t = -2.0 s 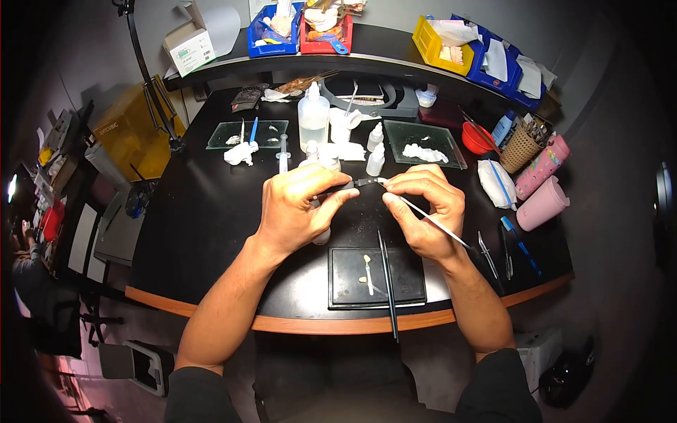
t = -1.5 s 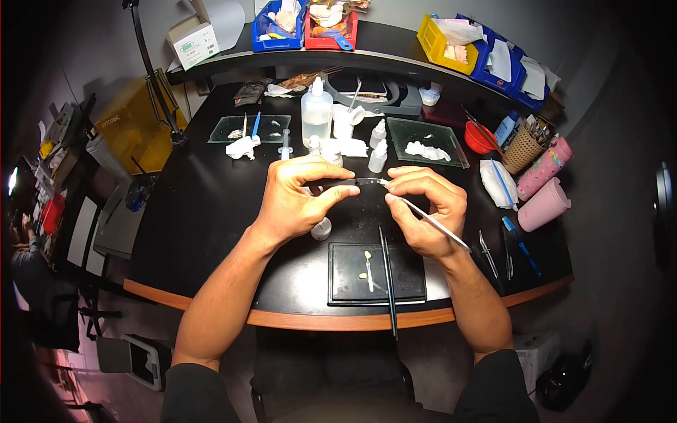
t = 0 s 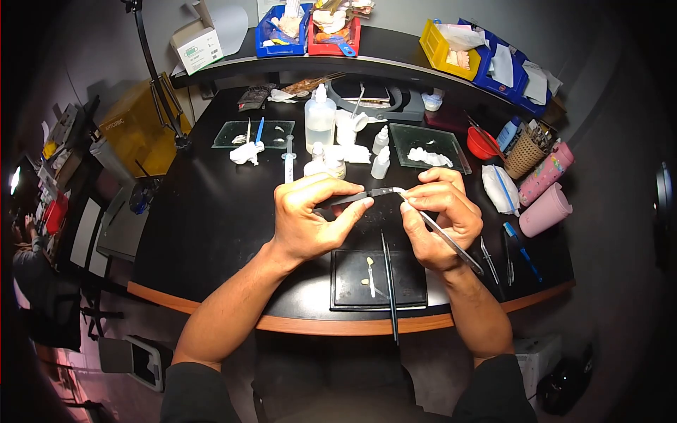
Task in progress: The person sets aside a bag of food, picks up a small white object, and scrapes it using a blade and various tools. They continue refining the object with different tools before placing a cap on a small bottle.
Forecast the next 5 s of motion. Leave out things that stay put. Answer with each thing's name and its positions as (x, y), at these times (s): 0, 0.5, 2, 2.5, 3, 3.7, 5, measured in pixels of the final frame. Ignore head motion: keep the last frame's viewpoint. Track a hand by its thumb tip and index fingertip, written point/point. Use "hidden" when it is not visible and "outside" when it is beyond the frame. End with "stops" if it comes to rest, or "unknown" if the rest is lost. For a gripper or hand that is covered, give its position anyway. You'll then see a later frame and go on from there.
metal scalpel: (439, 231) (436, 228) (432, 228) (437, 221) (431, 238) (425, 238) (426, 240)
left hand: (365, 202)/(359, 190) (364, 201)/(358, 189) (360, 201)/(340, 180) (354, 193)/(339, 179) (358, 182)/(339, 185) (357, 186)/(338, 187) (353, 188)/(330, 189)
right hand: (406, 204)/(413, 205) (401, 203)/(408, 204) (395, 206)/(404, 207) (399, 203)/(404, 200) (398, 208)/(407, 206) (396, 213)/(399, 213) (393, 219)/(396, 220)

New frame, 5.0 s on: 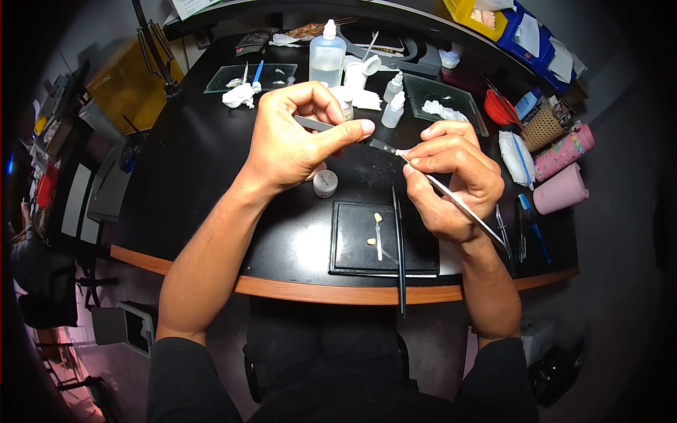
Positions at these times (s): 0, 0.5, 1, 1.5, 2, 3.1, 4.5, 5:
black tweezers with white curved tips: (358, 135) (357, 136) (356, 135) (354, 130) (354, 125) (359, 121) (369, 150) (367, 146)
left hand: (366, 127)/(337, 126) (367, 128)/(339, 128) (367, 128)/(339, 127) (366, 123)/(341, 124) (363, 115)/(338, 119) (365, 111)/(340, 114) (384, 149)/(378, 153) (379, 147)/(374, 153)
right hand: (413, 168)/(418, 169) (407, 168)/(409, 165) (407, 168)/(409, 165) (415, 158)/(420, 155) (419, 153)/(425, 149) (411, 154)/(420, 149) stops

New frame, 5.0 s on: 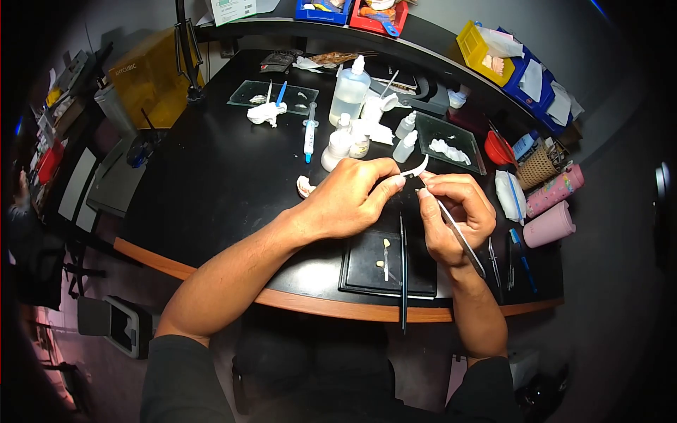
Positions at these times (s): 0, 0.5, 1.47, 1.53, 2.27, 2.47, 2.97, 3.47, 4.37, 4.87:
left hand: (398, 181)/(392, 185) (399, 182)/(392, 188) (397, 172)/(401, 204) (398, 172)/(400, 204) (401, 173)/(402, 203) (404, 175)/(405, 201) (408, 181)/(410, 198) (408, 182)/(408, 200) (403, 173)/(401, 206) (401, 173)/(399, 205)

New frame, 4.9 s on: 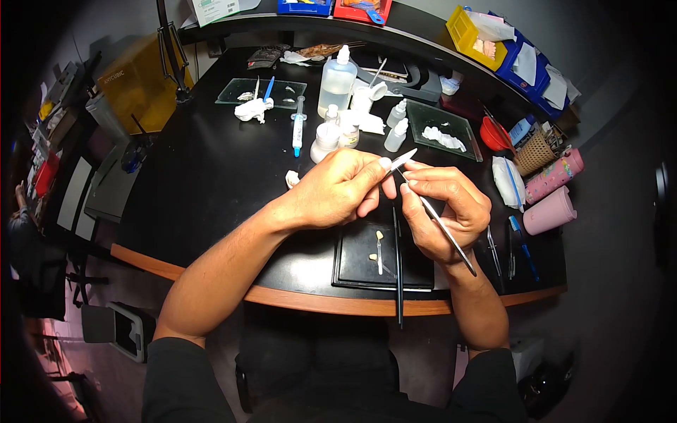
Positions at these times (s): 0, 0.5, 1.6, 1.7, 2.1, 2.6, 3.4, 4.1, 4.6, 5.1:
left hand: (388, 162)/(388, 196) (387, 158)/(388, 198) (367, 174)/(400, 184) (370, 173)/(399, 182) (373, 171)/(397, 184) (375, 173)/(397, 188) (378, 175)/(403, 182) (393, 176)/(408, 165) (394, 181)/(410, 165) (393, 190)/(413, 168)

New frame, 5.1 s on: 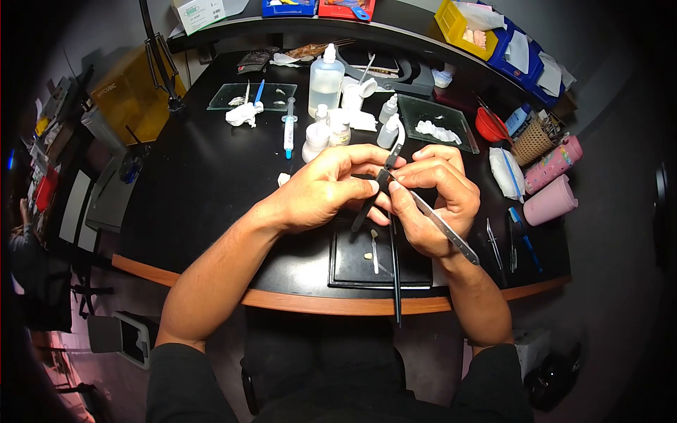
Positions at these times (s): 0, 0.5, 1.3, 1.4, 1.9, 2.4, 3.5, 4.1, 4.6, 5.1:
black tweezers with white curved tips: (383, 174) (380, 167) (364, 152) (364, 151) (365, 156) (366, 157) (366, 161) (367, 160) (367, 154) (356, 156)
metal scalpel: (433, 216) (439, 211) (419, 220) (419, 220) (423, 221) (433, 202) (432, 207) (434, 205) (438, 215) (436, 231)
left hand: (381, 188)/(403, 164) (380, 181)/(391, 152) (367, 150)/(362, 143) (367, 152)/(360, 145) (371, 153)/(360, 146) (376, 160)/(369, 154) (377, 169)/(368, 159) (376, 167)/(369, 156) (369, 159)/(377, 142) (363, 173)/(360, 158)
right hand: (394, 184)/(403, 184) (407, 179)/(413, 179) (391, 194)/(397, 193) (391, 196)/(396, 195) (388, 200)/(394, 198) (385, 204)/(391, 201) (381, 207)/(388, 206) (383, 205)/(390, 202) (395, 197)/(399, 193) (396, 207)/(405, 205)

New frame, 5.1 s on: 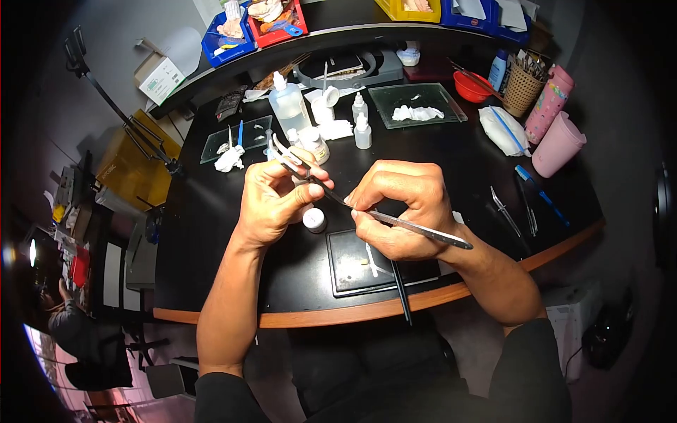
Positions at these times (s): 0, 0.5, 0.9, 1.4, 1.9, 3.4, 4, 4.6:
black tweezers with white curved tips: (310, 177) (311, 178) (314, 175) (334, 175) (344, 179) (350, 169) (346, 165) (331, 156)
metal scalpel: (409, 225) (410, 219) (412, 217) (406, 206) (408, 200) (414, 192) (412, 187) (413, 186)
left hand: (321, 190)/(315, 177) (323, 193)/(308, 184) (325, 193)/(325, 174) (338, 186)/(348, 158) (345, 204)/(347, 181) (344, 180)/(351, 199) (341, 177)/(344, 195) (327, 166)/(338, 188)
right hand: (361, 212)/(367, 208) (358, 216)/(364, 209) (360, 208)/(368, 207) (356, 194)/(357, 191) (355, 187)/(359, 183) (362, 180)/(366, 174) (361, 176)/(366, 170) (363, 176)/(369, 170)

